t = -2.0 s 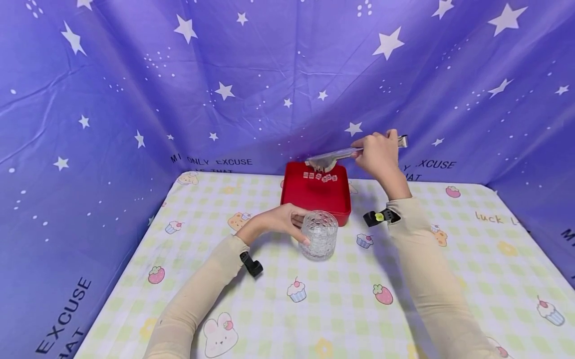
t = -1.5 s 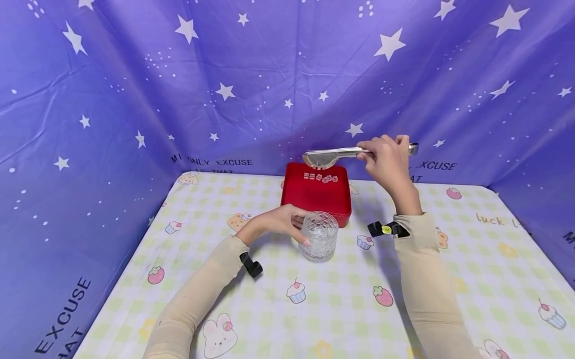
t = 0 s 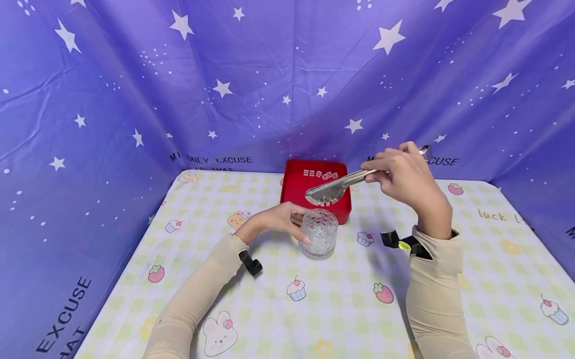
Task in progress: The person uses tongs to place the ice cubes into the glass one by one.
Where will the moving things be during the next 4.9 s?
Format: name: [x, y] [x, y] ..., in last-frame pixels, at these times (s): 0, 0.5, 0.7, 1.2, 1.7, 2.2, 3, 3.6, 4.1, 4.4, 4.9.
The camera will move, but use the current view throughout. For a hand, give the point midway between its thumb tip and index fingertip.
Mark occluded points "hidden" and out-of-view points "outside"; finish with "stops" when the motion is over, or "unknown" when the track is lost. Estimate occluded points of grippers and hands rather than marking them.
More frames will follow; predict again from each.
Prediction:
metal tongs: [358, 177] [355, 182] [354, 183] [352, 184] [352, 181] [350, 152] [336, 159] [332, 158] [329, 161] stops
right hand: [370, 173] [369, 181] [367, 182] [365, 184] [366, 179] [360, 151] [345, 155] [339, 157] [336, 160] [334, 164] [339, 167]

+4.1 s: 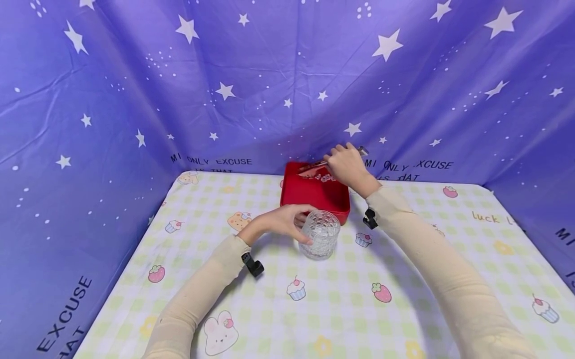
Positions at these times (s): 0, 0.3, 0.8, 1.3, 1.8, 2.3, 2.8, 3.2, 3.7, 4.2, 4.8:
metal tongs: [328, 164] [327, 166] [328, 168] [327, 166] [329, 166] [331, 164] [340, 156] [350, 146] [361, 153] [365, 165] [361, 172]
clear ice cube: [306, 174] [306, 174] [306, 174] [305, 178] [306, 180] [307, 179] [309, 173] [317, 162] hidden hidden hidden
right hand: [335, 162] [333, 166] [338, 169] [338, 167] [342, 167] [346, 167] [351, 156] [362, 145] [375, 150] [379, 165] [375, 170]

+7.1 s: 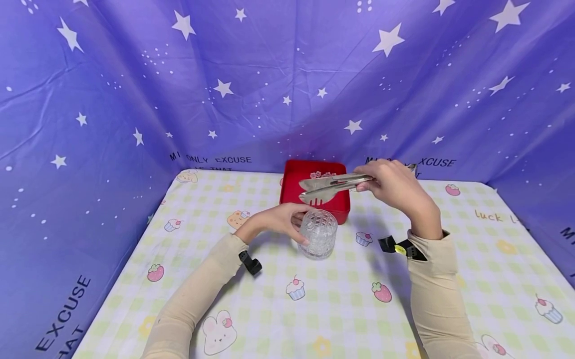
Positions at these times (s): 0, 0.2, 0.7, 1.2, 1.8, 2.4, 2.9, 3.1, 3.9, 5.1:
metal tongs: [350, 182] [352, 177] [362, 154] [360, 151] [341, 157] [333, 160] [331, 161] [330, 163] [331, 164] [353, 149]
clear ice cube: [314, 176] [314, 176] [314, 176] [314, 176] [314, 176] [313, 176] [312, 177] [312, 177] [311, 179] [315, 156]
right hand: [363, 183] [364, 179] [376, 151] [369, 147] [352, 150] [345, 155] [342, 158] [341, 160] [345, 162] [366, 144]

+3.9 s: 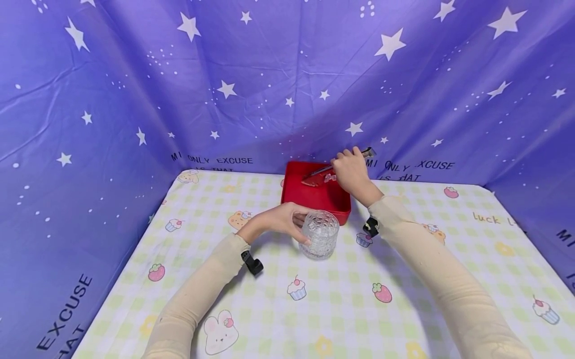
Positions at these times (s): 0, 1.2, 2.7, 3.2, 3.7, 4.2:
metal tongs: [332, 166] [354, 150] [365, 167] [359, 179] [354, 186] [350, 188]
clear ice cube: [313, 179] [317, 157] hidden hidden hidden hidden
right hand: [346, 163] [367, 146] [380, 164] [372, 177] [369, 183] [363, 186]

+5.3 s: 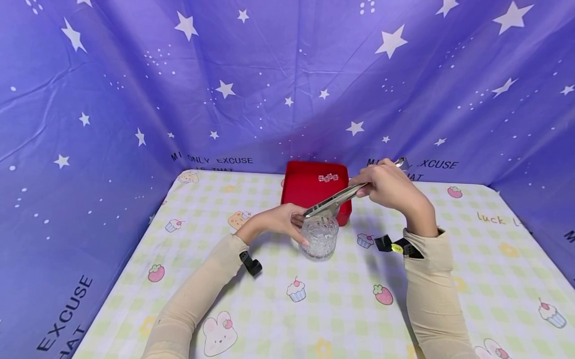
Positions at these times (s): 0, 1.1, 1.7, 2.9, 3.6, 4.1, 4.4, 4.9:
metal tongs: [349, 191] [360, 155] [345, 159] [338, 164] [337, 165] [339, 165] [339, 165] [343, 158]
right hand: [361, 188] [371, 152] [358, 157] [353, 162] [351, 166] [353, 168] [353, 168] [354, 160]

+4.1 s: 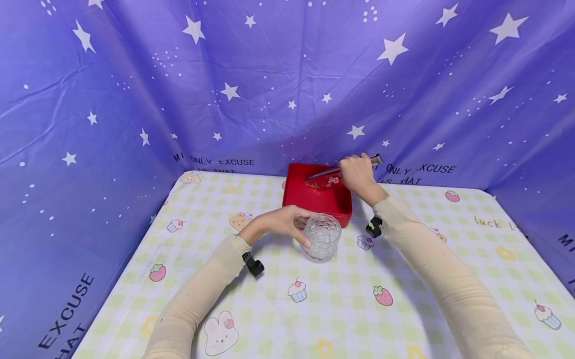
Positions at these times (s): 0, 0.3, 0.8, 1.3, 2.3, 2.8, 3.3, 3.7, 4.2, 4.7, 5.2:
metal tongs: [340, 168] [340, 167] [344, 161] [356, 150] [365, 156] [366, 164] [357, 177] [352, 183] [350, 189] [349, 189] [349, 174]
clear ice cube: [318, 182] [317, 182] [315, 176] [321, 159] [327, 166] hidden hidden hidden hidden hidden hidden
right hand: [354, 170] [354, 170] [355, 162] [369, 149] [381, 154] [379, 163] [369, 178] [365, 185] [364, 189] [363, 189] [362, 174]

